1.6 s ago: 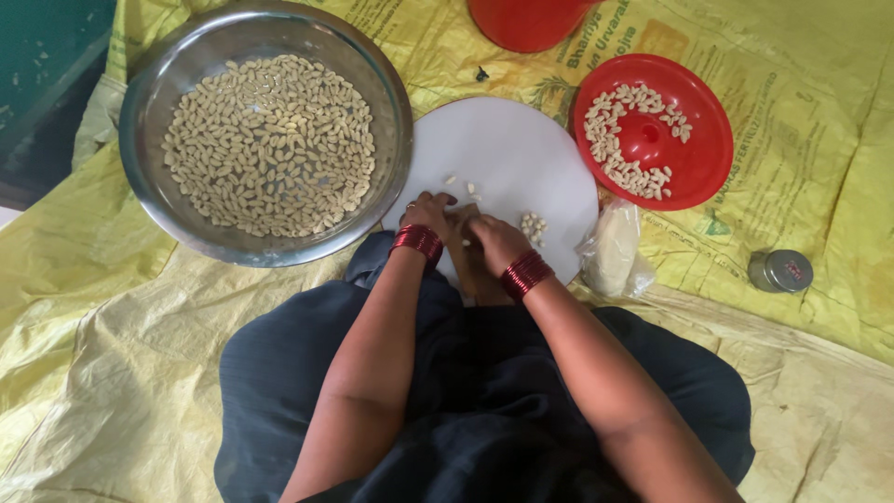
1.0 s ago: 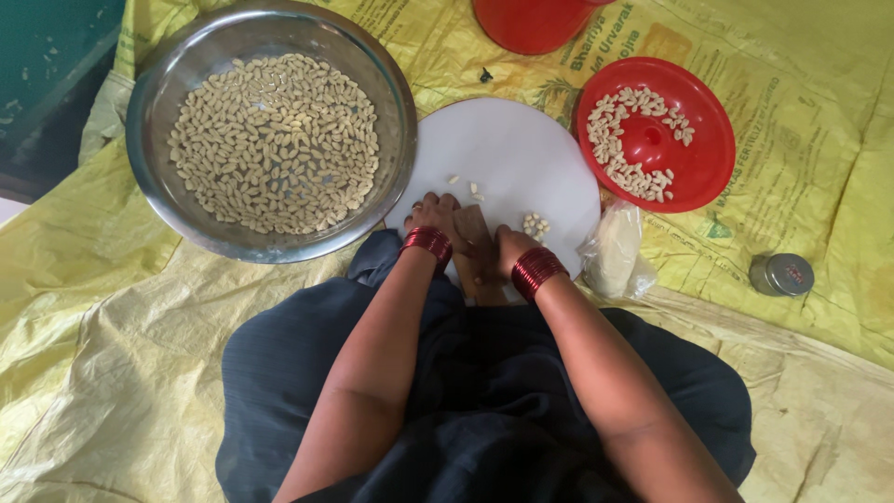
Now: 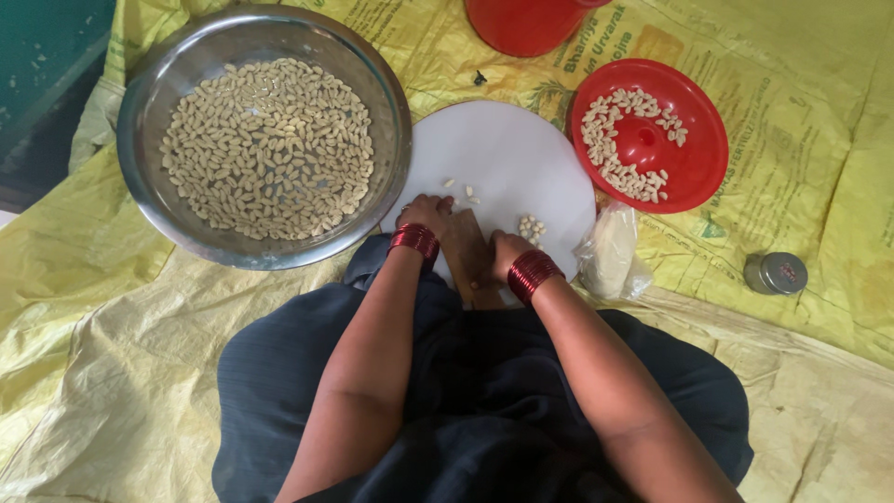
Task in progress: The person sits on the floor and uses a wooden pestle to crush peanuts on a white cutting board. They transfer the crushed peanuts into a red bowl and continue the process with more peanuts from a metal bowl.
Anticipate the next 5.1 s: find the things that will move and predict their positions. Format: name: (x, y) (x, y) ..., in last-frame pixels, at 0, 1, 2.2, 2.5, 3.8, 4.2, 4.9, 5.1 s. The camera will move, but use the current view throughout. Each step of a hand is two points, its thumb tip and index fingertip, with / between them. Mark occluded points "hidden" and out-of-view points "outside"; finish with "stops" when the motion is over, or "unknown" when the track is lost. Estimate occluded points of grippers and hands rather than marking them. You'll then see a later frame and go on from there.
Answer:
left hand: (451, 201)/(443, 207) (461, 225)/(448, 212) (462, 239)/(447, 209) (465, 235)/(448, 210) (455, 219)/(442, 211) (456, 220)/(442, 211) (463, 245)/(441, 210) (461, 243)/(439, 209)
right hand: (477, 287)/(494, 250) (515, 218)/(521, 211) (466, 276)/(491, 236) (466, 273)/(494, 234) (532, 226)/(537, 220) (509, 219)/(510, 212) (473, 276)/(490, 238) (473, 278)/(489, 239)

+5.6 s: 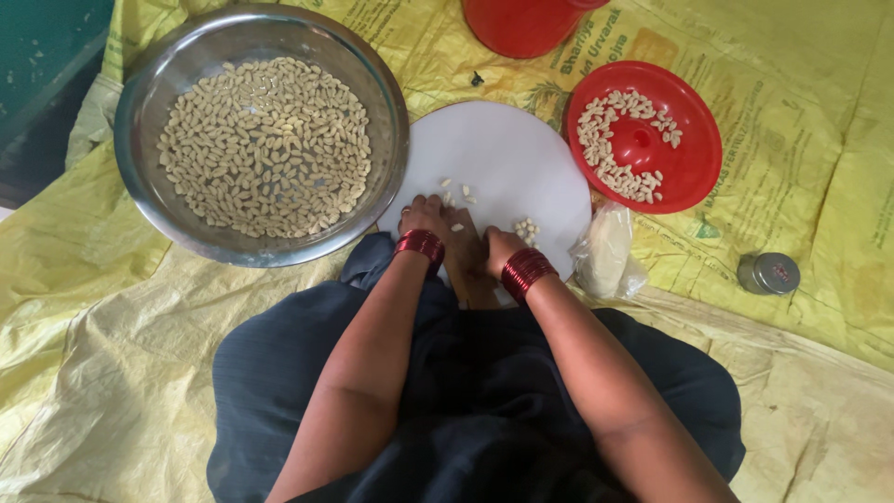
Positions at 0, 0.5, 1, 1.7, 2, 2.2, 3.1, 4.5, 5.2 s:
small pale dough piece: (457, 226) (451, 207) hidden hidden hidden hidden hidden hidden hidden
left hand: (457, 218)/(439, 208) (446, 205)/(438, 207) (451, 221)/(443, 208) (452, 221)/(444, 212) (455, 223)/(443, 213) (459, 239)/(444, 212) (460, 230)/(444, 214) (451, 223)/(438, 216) (458, 233)/(439, 214)
right hand: (471, 271)/(488, 242) (470, 279)/(489, 247) (516, 227)/(522, 220) (517, 220)/(521, 218) (465, 241)/(464, 227) (473, 267)/(485, 239) (477, 272)/(486, 243) (532, 235)/(529, 223) (473, 260)/(478, 236)

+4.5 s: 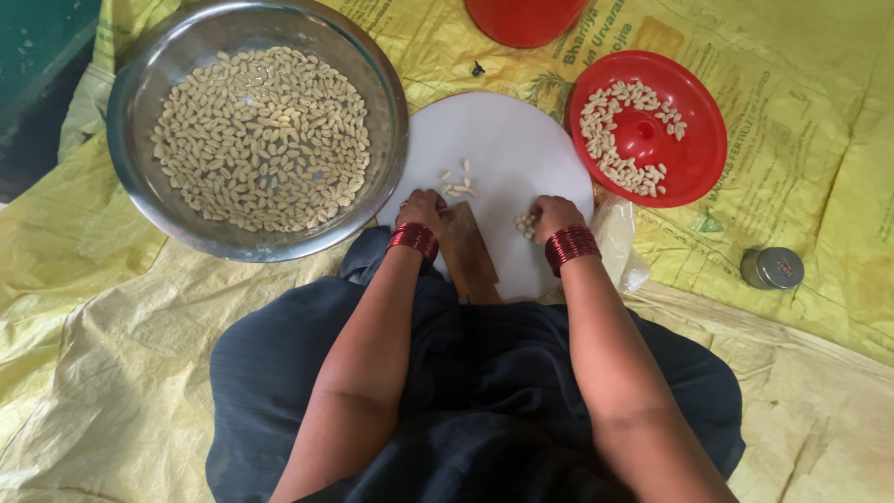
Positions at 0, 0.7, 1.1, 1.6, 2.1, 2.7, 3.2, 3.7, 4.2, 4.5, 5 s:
small pale dough piece: hidden (461, 244) (459, 238) (457, 232) (450, 202) hidden hidden hidden hidden hidden hidden
left hand: (452, 214)/(440, 207) (460, 225)/(441, 204) (459, 248)/(442, 203) (454, 221)/(441, 201) (449, 207)/(437, 202) (459, 225)/(439, 207) (457, 218)/(441, 203) (460, 244)/(440, 204) (461, 225)/(439, 206) (453, 231)/(437, 207) (447, 211)/(436, 208)
right hand: (535, 226)/(532, 214) (474, 252)/(480, 227) (467, 263)/(487, 238) (474, 266)/(485, 238) (476, 269)/(486, 239) (532, 237)/(544, 230) (471, 239)/(468, 221) (479, 264)/(489, 243) (489, 262)/(486, 240) (485, 267)/(489, 246) (519, 228)/(527, 221)

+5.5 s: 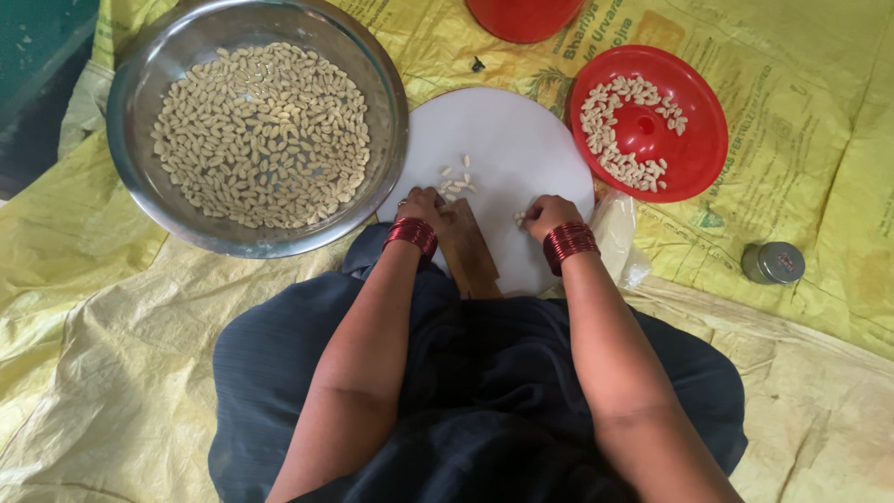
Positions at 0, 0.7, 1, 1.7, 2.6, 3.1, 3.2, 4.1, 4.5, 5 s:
small pale dough piece: hidden (463, 239) (459, 231) (451, 214) hidden hidden hidden hidden hidden hidden
left hand: (455, 217)/(439, 204) (461, 224)/(439, 203) (464, 243)/(439, 201) (452, 202)/(438, 197) (444, 202)/(433, 201) (444, 205)/(434, 201) (445, 205)/(434, 201) (458, 233)/(436, 201) (455, 230)/(435, 200) (458, 207)/(434, 199)
right hand: (523, 221)/(530, 217) (471, 251)/(481, 227) (470, 262)/(487, 232) (470, 263)/(485, 230) (531, 210)/(538, 211) (496, 227)/(500, 216) (496, 226)/(499, 215) (473, 237)/(482, 223) stops

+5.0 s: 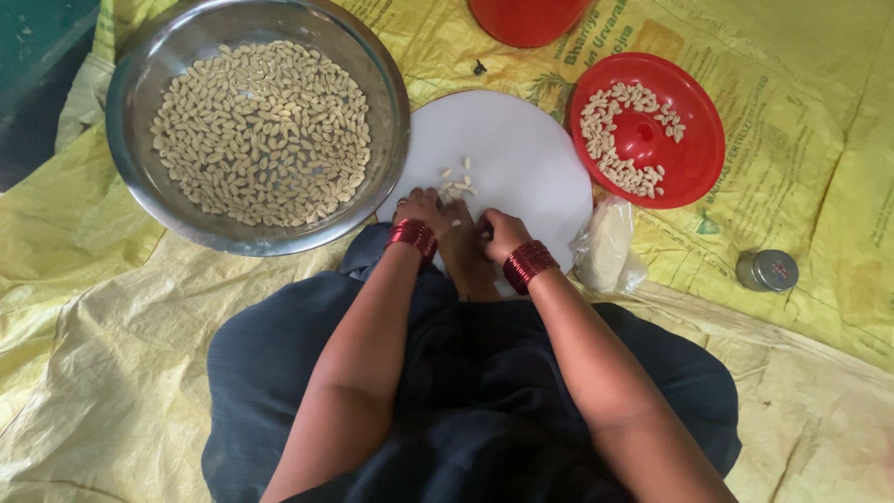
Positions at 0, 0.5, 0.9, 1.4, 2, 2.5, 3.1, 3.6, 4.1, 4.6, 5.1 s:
small pale dough piece: hidden (469, 227) (460, 237) (456, 230) (451, 221) hidden hidden hidden hidden hidden hidden
small pale dough piece: hidden hidden hidden hidden hidden hidden hidden hidden (459, 237) (455, 228) (452, 219)
left hand: (459, 210)/(435, 201) (442, 198)/(432, 200) (452, 215)/(434, 202) (458, 242)/(432, 202) (453, 204)/(434, 200) (442, 194)/(433, 200) (451, 220)/(440, 206) (453, 234)/(436, 208) (448, 226)/(435, 206) (462, 245)/(435, 209) (453, 208)/(436, 203)
right hand: (480, 238)/(481, 228) (469, 232)/(472, 219) (467, 248)/(474, 219) (468, 251)/(483, 230) (472, 257)/(482, 232) (474, 257)/(485, 234) (516, 210)/(522, 203) (496, 236)/(499, 225) (461, 242)/(458, 227) (477, 231)/(475, 224) (476, 234)/(473, 229)

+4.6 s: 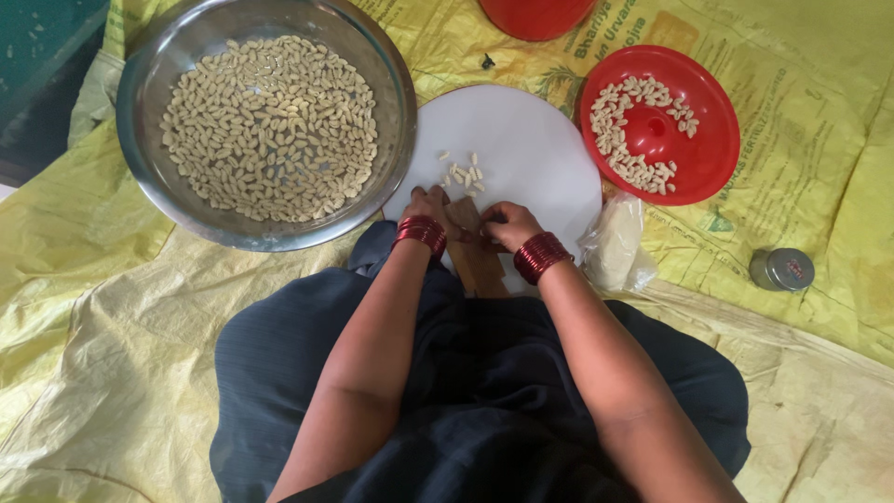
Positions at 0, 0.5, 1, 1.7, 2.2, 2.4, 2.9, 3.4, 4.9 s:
left hand: (469, 241)/(443, 205) (461, 204)/(443, 199) (454, 190)/(439, 193) (465, 230)/(442, 202) (467, 217)/(444, 204) (460, 198)/(442, 196) (447, 190)/(437, 194) (464, 215)/(441, 203) (438, 179)/(434, 194)
right hand: (484, 228)/(482, 221) (484, 231)/(480, 225) (472, 229)/(477, 222) (484, 226)/(485, 218) (485, 226)/(484, 218) (483, 226)/(483, 218) (473, 227)/(476, 215) (477, 241)/(483, 226) (484, 257)/(495, 239)

